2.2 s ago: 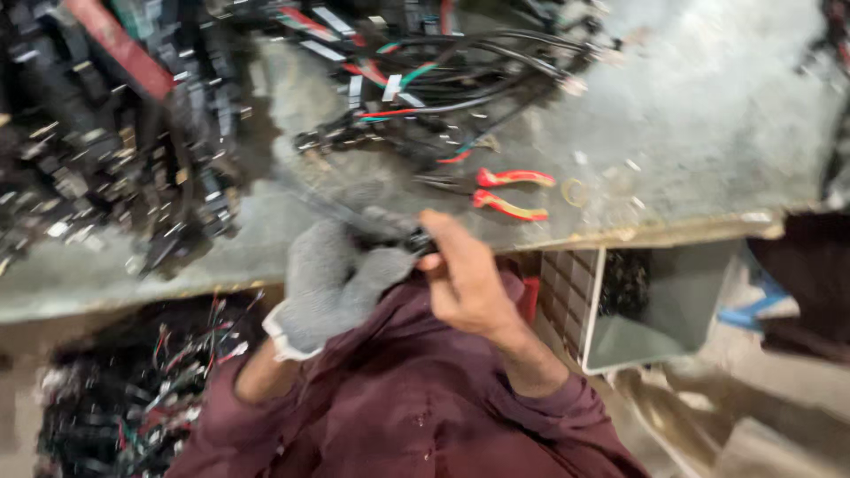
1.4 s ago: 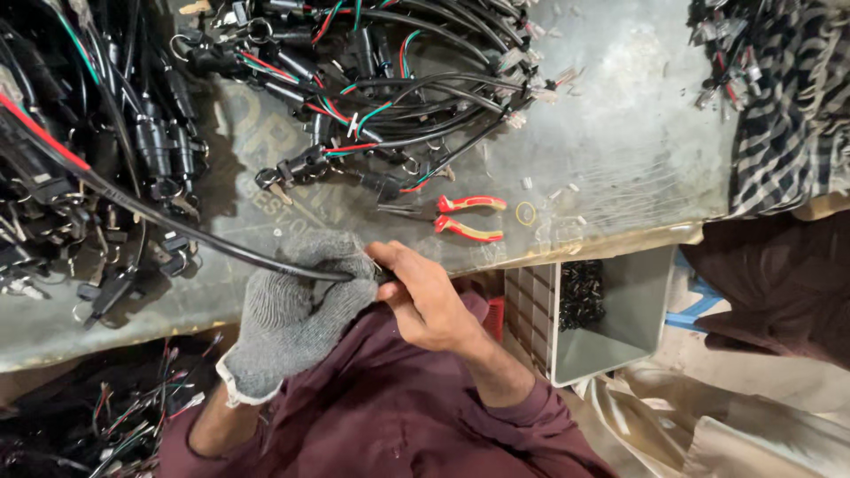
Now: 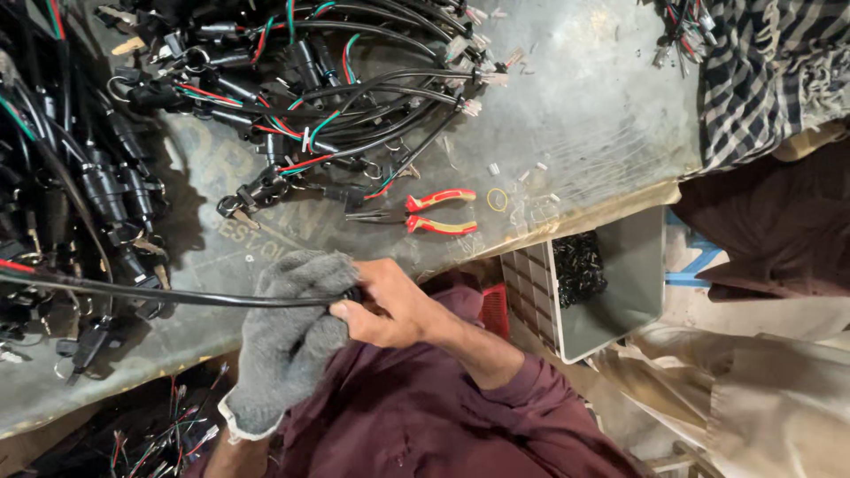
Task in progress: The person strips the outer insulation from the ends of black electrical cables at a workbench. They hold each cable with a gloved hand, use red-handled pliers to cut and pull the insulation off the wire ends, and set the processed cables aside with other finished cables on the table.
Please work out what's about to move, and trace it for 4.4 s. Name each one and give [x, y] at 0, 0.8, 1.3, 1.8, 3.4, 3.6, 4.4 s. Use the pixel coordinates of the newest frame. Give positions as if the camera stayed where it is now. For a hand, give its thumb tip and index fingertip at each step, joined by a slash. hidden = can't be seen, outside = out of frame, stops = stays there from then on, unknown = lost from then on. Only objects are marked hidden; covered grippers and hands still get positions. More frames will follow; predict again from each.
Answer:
black cable with key switch: [166, 295] [236, 201] [251, 164] [283, 164] [291, 170] [311, 157] [325, 156]
left hand: [348, 327]/[350, 289] [350, 291]/[348, 256] [317, 275]/[325, 261] [319, 264]/[331, 250] [313, 246]/[317, 225] [323, 252]/[326, 228] [320, 266]/[325, 250]
right hand: [343, 315]/[311, 290] [372, 275]/[372, 244] [384, 251]/[406, 221] [780, 336]/[849, 275] unknown

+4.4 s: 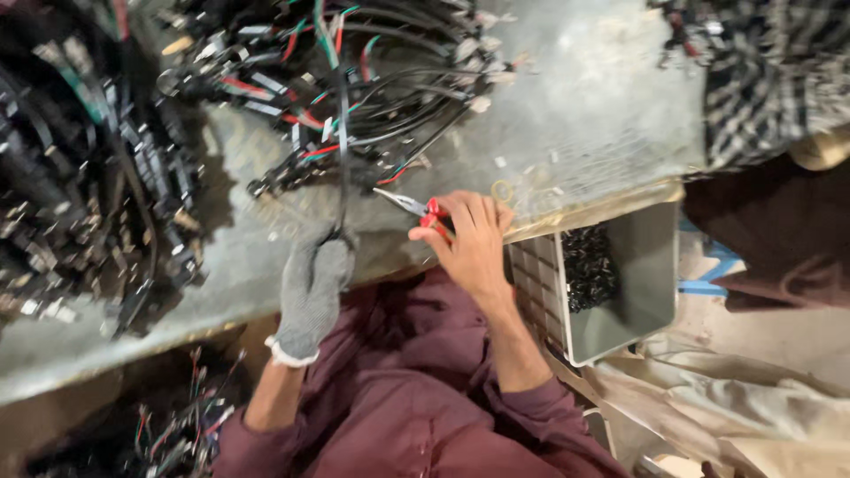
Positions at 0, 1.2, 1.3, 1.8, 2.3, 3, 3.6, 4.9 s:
red and yellow pliers: [433, 215] [416, 262] [412, 261] [415, 256] [412, 265] [402, 250] [395, 237] [379, 212]
black cable with key switch: [343, 146] [427, 204] [418, 210] [409, 172] [429, 167] [436, 221] [379, 200] [348, 82]
left hand: [334, 249]/[340, 234] [363, 269]/[371, 229] [361, 279]/[364, 226] [397, 289]/[358, 233] [376, 289]/[365, 238] [393, 314]/[380, 246] [333, 279]/[316, 234] [395, 285]/[384, 244]
right hand: [419, 234]/[442, 205] [404, 254]/[408, 235] [392, 255]/[408, 238] [410, 261]/[413, 237] [402, 275]/[406, 251] [384, 267]/[394, 246] [379, 249]/[404, 222] [441, 166]/[450, 146]

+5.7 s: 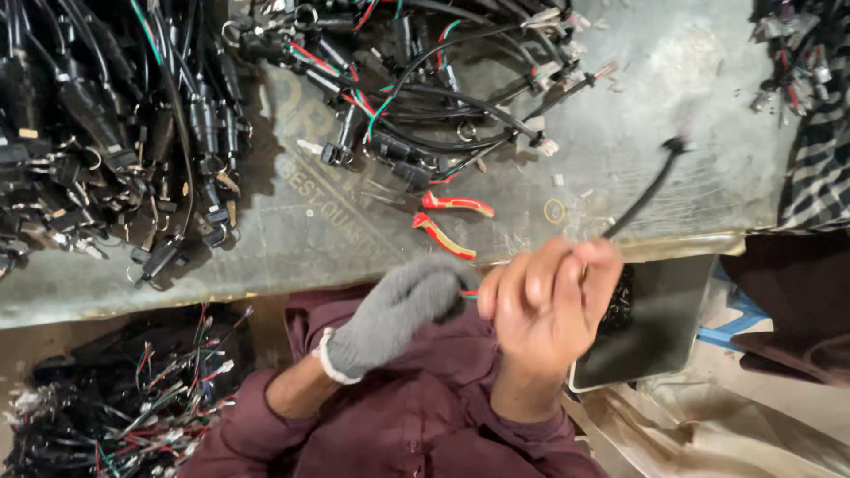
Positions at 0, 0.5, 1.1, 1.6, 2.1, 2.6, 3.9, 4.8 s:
red and yellow pliers: [426, 211] [426, 211] [426, 211] [426, 211] [426, 211] [426, 211] [426, 211] [442, 259]
black cable with key switch: [584, 259] [380, 314] [489, 344] [415, 162] [322, 234] [391, 146] [362, 137] [489, 182]
left hand: [454, 290]/[470, 281] [338, 292]/[335, 267] [465, 383]/[469, 378] [393, 242]/[409, 230] [433, 269]/[410, 212] [427, 282]/[416, 207] [422, 253]/[427, 217] [403, 274]/[406, 232]
right hand: [570, 281]/[550, 268] [370, 343]/[374, 332] [579, 309]/[527, 348] [455, 230]/[450, 191] [460, 251]/[455, 222] [464, 251]/[445, 228] [446, 246]/[448, 223] [419, 250]/[445, 236]

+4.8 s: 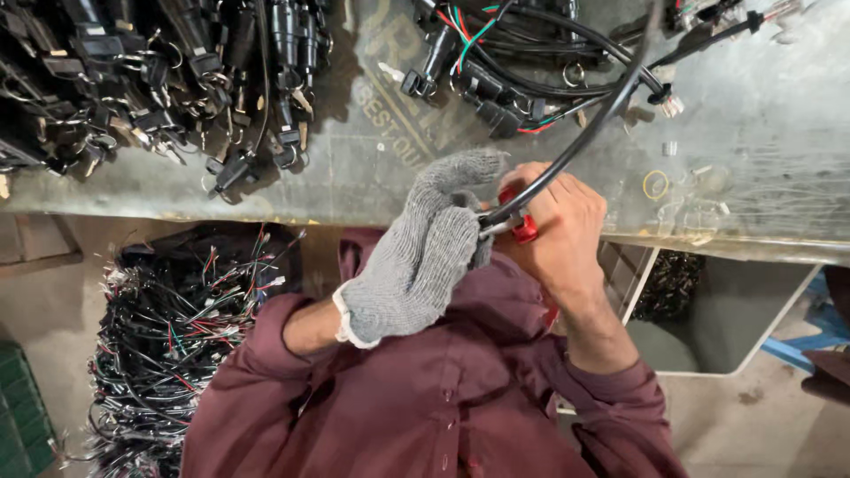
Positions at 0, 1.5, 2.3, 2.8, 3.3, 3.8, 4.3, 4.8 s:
red and yellow pliers: [519, 220] [497, 214] [521, 154] stops
black cable with key switch: [584, 139] [602, 206] hidden hidden hidden hidden hidden hidden
black cable with key switch: hidden hidden hidden [546, 117] [539, 220] [388, 236] [569, 344] [450, 81]
left hand: [466, 227]/[476, 182] [474, 292]/[503, 216] [315, 121]/[242, 44] [505, 176]/[507, 123] [446, 218]/[452, 197] [389, 256]/[404, 239] [507, 356]/[523, 345] [443, 172]/[451, 146]
right hand: [482, 202]/[514, 193] [459, 228]/[488, 211] unknown

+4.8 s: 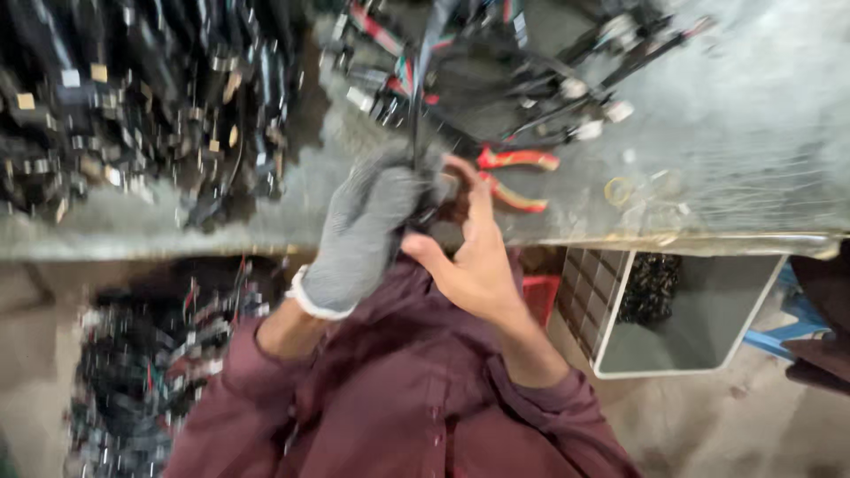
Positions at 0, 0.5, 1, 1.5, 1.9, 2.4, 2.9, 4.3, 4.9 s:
red and yellow pliers: [491, 171] [491, 171] [491, 171] [491, 171] [491, 171] [591, 195] [547, 219] [542, 265] [557, 201]
black cable with key switch: [417, 106] [339, 194] [361, 237] [420, 324] [381, 305] [363, 289] [386, 317] [470, 328] [358, 270]
left hand: [417, 192]/[423, 167] [437, 229]/[428, 191] [464, 242]/[445, 186] [452, 250]/[458, 211] [467, 241]/[459, 200] [457, 243]/[463, 204] [468, 253]/[471, 211] [448, 248]/[462, 210] [433, 216]/[442, 199]
right hand: [437, 221]/[466, 158] [483, 234]/[480, 202] [470, 230]/[472, 194] [474, 236]/[471, 221] [485, 209]/[526, 157] [539, 237]/[534, 214] [550, 195]/[566, 179] [550, 277]/[564, 259] [527, 222]/[585, 198]

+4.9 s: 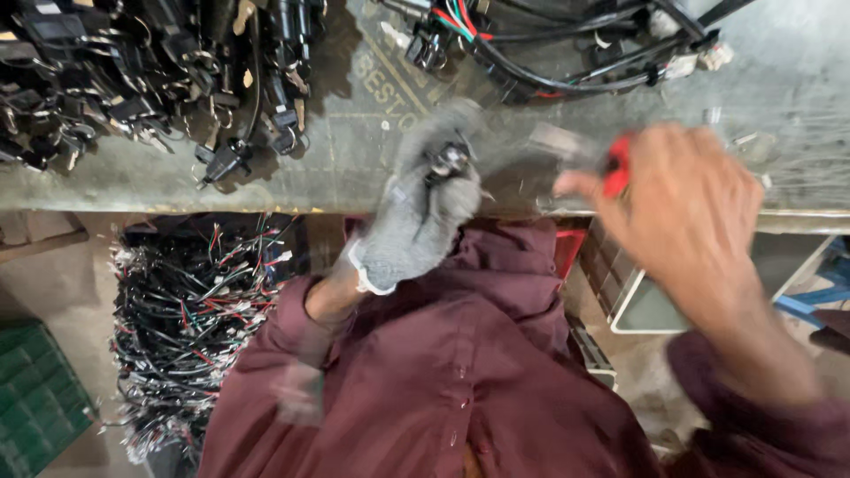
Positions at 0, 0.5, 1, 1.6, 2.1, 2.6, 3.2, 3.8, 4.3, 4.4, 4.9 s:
red and yellow pliers: [611, 165] [680, 89] [680, 89] [680, 89] [680, 89] [680, 89] [680, 89] [679, 111] [520, 210] [520, 215] [507, 206]
black cable with key switch: [385, 232] [390, 160] [364, 218] [379, 229] [390, 151] [315, 204] [390, 84] [545, 117] [570, 141] [569, 141] [587, 139]
left hand: [467, 177]/[479, 156] [464, 182]/[463, 162] [455, 210]/[458, 189] [487, 218]/[476, 152] [482, 195]/[480, 166] [470, 242]/[482, 200] [448, 192]/[463, 167] [470, 205]/[496, 166] [465, 225]/[475, 175] [466, 233]/[472, 171] [493, 252]/[473, 172]
right hand: [572, 186]/[643, 160] [498, 195]/[511, 155] [486, 200]/[487, 164] [516, 217]/[502, 167] [515, 186]/[495, 176] [474, 218]/[476, 223] [492, 181]/[492, 173] [653, 134]/[709, 112] [490, 203]/[516, 195] [481, 202]/[522, 192] [495, 213]/[497, 188]

